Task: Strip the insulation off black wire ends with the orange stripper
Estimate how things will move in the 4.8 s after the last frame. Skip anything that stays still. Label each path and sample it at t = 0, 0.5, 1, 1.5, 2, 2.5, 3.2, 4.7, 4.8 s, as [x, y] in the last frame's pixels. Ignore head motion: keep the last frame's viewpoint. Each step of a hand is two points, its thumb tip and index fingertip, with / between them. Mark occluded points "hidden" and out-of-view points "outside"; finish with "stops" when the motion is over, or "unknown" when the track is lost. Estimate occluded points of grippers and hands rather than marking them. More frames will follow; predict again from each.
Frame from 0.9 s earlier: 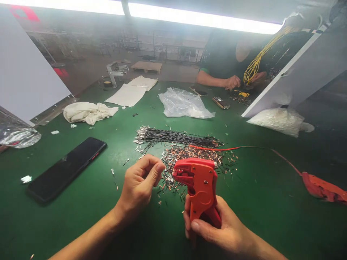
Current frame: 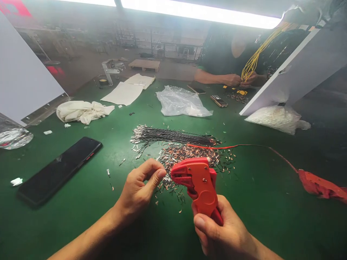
orange wire stripper: [205, 195] [201, 190] [220, 173] [219, 178] [222, 178] [195, 188] [222, 163] [201, 174] [201, 174]
short black wire: [168, 173] [168, 171] [184, 187] [187, 196] [191, 198] hidden hidden [184, 191] [183, 188]
left hand: [165, 170]/[162, 180] [163, 169]/[164, 176] [175, 185]/[178, 189] [177, 195]/[183, 201] [180, 207]/[187, 209] [173, 200]/[182, 211] [175, 196]/[181, 202] [188, 196]/[184, 201] [183, 189]/[180, 197]
right hand: [195, 216]/[199, 224] [202, 215]/[189, 211] [204, 193]/[203, 183] [196, 199]/[197, 190] [201, 195]/[199, 191] [197, 189]/[194, 185] [217, 174]/[215, 169] [187, 203]/[188, 190] [188, 202]/[187, 187]

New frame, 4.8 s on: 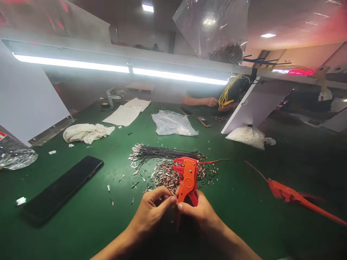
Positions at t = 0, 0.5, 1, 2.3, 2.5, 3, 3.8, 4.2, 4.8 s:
orange wire stripper: [188, 183] [192, 182] [189, 187] [183, 204] [183, 206] [182, 208] [189, 189] [181, 198] [187, 199]
short black wire: [175, 196] [162, 183] [163, 186] [155, 181] [157, 182] [156, 181] [185, 242] hidden hidden
left hand: [175, 197]/[172, 205] [158, 184]/[155, 192] [164, 184]/[157, 185] [150, 174]/[151, 181] [153, 175]/[153, 182] [156, 176]/[155, 184] [180, 235]/[187, 241] outside outside
right hand: [178, 207]/[178, 196] [183, 198]/[181, 192] [182, 206]/[179, 198] [176, 230]/[169, 220] [176, 232]/[168, 221] [174, 231]/[169, 228] [185, 214]/[178, 202] [186, 212]/[175, 211] [188, 242]/[172, 223]

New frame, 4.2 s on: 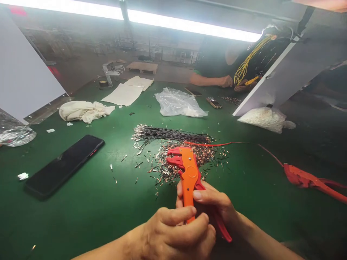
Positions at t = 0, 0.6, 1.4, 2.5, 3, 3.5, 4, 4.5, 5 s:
orange wire stripper: [190, 179] [198, 180] [191, 177] [200, 175] [202, 171] [197, 172] [195, 168] [195, 176] [186, 180]
short black wire: hidden hidden hidden [177, 184] [175, 177] [172, 172] [168, 167] [165, 162] [173, 169]
left hand: [205, 242]/[211, 245] [198, 248]/outside [207, 256]/[202, 259] [175, 174]/[180, 172] [176, 173]/[177, 177] [175, 191]/[177, 197] [188, 217]/[184, 236] [163, 161]/[160, 170] [172, 167]/[169, 179]
right hand: [197, 195]/[182, 193] [201, 227]/[179, 205] [197, 216]/[173, 194] [204, 203]/[178, 185] [205, 194]/[179, 181] [200, 204]/[181, 179] [204, 212]/[181, 176] [200, 219]/[182, 186] [189, 219]/[176, 195]

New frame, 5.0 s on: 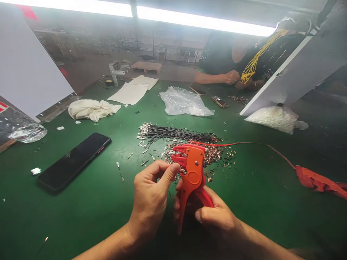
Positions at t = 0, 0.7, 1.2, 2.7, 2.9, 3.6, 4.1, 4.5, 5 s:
orange wire stripper: [194, 179] [195, 175] [205, 167] [205, 183] [204, 183] [208, 185] [208, 183] [206, 184] [209, 187]
short black wire: [181, 168] [185, 172] [185, 171] [171, 162] [172, 161] [174, 165] [174, 164] [174, 165] [175, 168]
left hand: [180, 165]/[176, 178] [183, 171]/[181, 181] [184, 170]/[183, 178] [166, 162]/[167, 163] [167, 162]/[168, 164] [170, 165]/[170, 168] [172, 161]/[170, 179] [170, 163]/[169, 175] [173, 166]/[170, 179]
right hand: [197, 219]/[183, 194] [192, 188]/[191, 197] [203, 178]/[192, 177] [207, 220]/[191, 203] [206, 215]/[192, 205] [208, 212]/[199, 215] [206, 207]/[202, 210] [210, 209]/[194, 210] [211, 215]/[202, 218]

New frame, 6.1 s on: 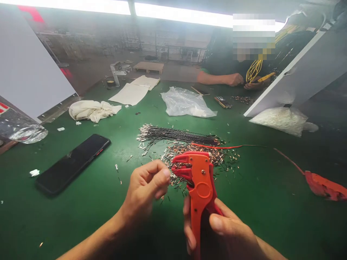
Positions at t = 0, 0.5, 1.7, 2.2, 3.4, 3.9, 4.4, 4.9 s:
orange wire stripper: [202, 191] [205, 182] [208, 175] [208, 171] [221, 179] [224, 180] [228, 177] [235, 160]
short black wire: [171, 172] [178, 180] [203, 213] hidden [197, 201] [197, 199] [199, 197] [198, 203]
left hand: [170, 172]/[164, 189] [172, 178]/[172, 196] [203, 238]/[209, 248] [190, 213]/[194, 223] [191, 201]/[190, 218] [191, 201]/[192, 215] [192, 202]/[194, 219] [190, 205]/[192, 225]
right hand: [212, 218]/[187, 212] [207, 207]/[189, 199] [203, 218]/[191, 187] [204, 205]/[192, 178] [203, 197]/[200, 193] [202, 198]/[199, 194] [203, 196]/[201, 188] [213, 177]/[210, 170]

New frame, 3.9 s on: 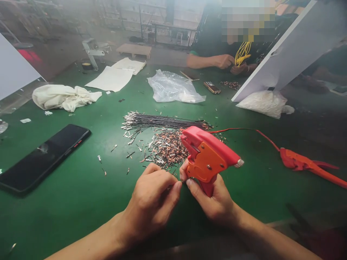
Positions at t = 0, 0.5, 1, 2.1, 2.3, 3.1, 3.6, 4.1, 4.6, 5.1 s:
orange wire stripper: [208, 160] [213, 158] [219, 141] [188, 165] [188, 165] [188, 165] [205, 152] [207, 152] [205, 145] [226, 119]
short black wire: [183, 181] [185, 179] [182, 184] [167, 170] [169, 170] [174, 164] [170, 162] [148, 143] hidden hidden
left hand: [176, 183]/[177, 197] [178, 185]/[179, 200] [175, 187]/[176, 205] [161, 169]/[161, 186] [166, 172]/[165, 188] [172, 168]/[175, 181] [164, 162]/[166, 167] [146, 148]/[149, 144] [145, 126]/[147, 126] [164, 126]/[163, 119]
right hand: [187, 180]/[184, 176] [189, 178]/[186, 170] [199, 160]/[196, 153] [183, 208]/[170, 189] [181, 206]/[170, 187] [174, 188]/[181, 193] [197, 163]/[188, 162] [198, 164]/[189, 162] [193, 160]/[185, 159] [211, 129]/[208, 129]

